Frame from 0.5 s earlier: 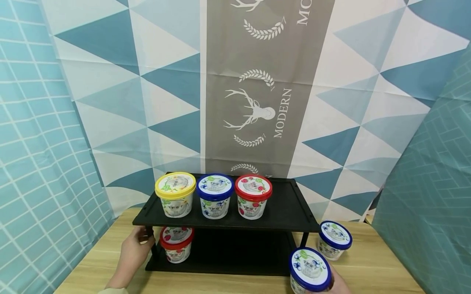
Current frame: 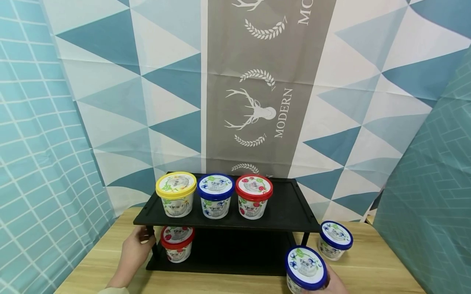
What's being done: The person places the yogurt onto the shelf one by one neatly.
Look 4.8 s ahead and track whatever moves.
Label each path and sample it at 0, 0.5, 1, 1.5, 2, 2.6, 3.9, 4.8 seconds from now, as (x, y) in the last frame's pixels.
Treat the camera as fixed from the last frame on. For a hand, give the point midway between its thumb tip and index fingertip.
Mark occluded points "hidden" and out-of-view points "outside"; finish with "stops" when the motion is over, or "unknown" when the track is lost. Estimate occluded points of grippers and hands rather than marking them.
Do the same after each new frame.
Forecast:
blue-lidded yogurt tub: (305, 271) (299, 271) (295, 269) (292, 267) (287, 267) (279, 262) (263, 255) (255, 251)
right hand: (303, 269) (299, 271) (295, 269) (291, 267) (287, 266) (278, 261) (263, 253) (255, 247)

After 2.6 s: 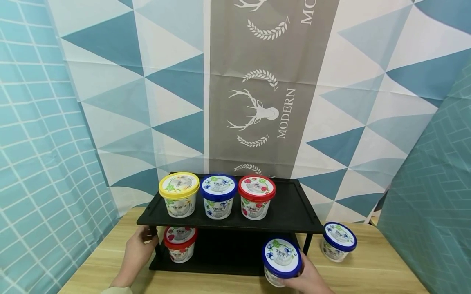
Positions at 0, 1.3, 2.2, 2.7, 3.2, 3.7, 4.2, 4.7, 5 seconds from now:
blue-lidded yogurt tub: (282, 263) (266, 255) (258, 252) (253, 251) (246, 249) (237, 247) (230, 247) (223, 245) (221, 245)
right hand: (280, 262) (266, 254) (257, 248) (254, 247) (245, 244) (237, 242) (229, 241) (223, 240) (220, 241)

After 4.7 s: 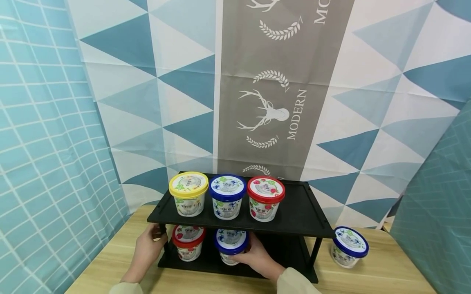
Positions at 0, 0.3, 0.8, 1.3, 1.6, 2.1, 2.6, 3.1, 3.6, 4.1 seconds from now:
blue-lidded yogurt tub: (231, 246) (228, 246) (226, 245) stops
right hand: (231, 241) (228, 241) (225, 241) stops

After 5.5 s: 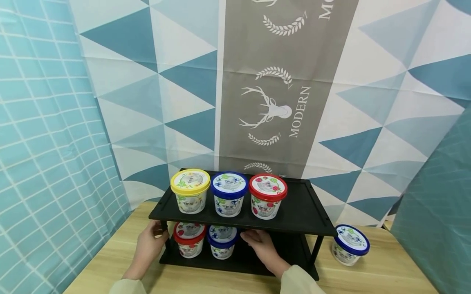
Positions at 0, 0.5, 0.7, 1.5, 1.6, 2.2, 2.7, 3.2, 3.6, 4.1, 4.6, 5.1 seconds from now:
right hand: (240, 231) (251, 235) (255, 237) (274, 242) (276, 243) (293, 248) (308, 253) (320, 251) (331, 253) (347, 255) (361, 257) (365, 260)

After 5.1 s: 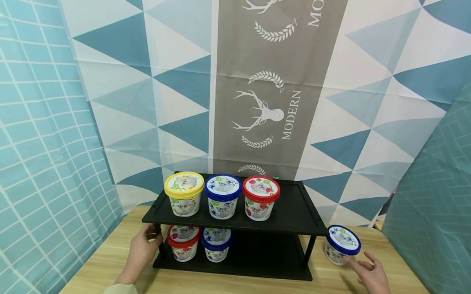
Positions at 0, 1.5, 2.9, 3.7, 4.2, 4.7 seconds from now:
right hand: (357, 259) (342, 249) (342, 247) (344, 251) (347, 254) (348, 256)

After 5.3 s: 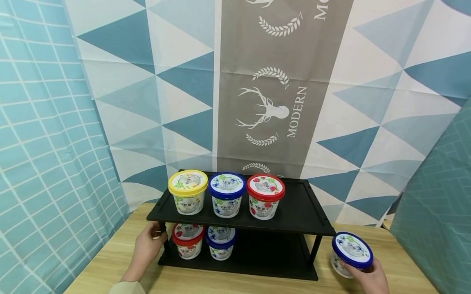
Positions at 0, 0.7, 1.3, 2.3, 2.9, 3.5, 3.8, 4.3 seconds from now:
blue-lidded yogurt tub: (351, 255) (346, 254) (343, 255) (340, 261) (340, 262) (336, 265) (332, 266) (326, 264)
right hand: (353, 260) (348, 258) (346, 260) (342, 266) (342, 268) (338, 270) (335, 271) (327, 267)

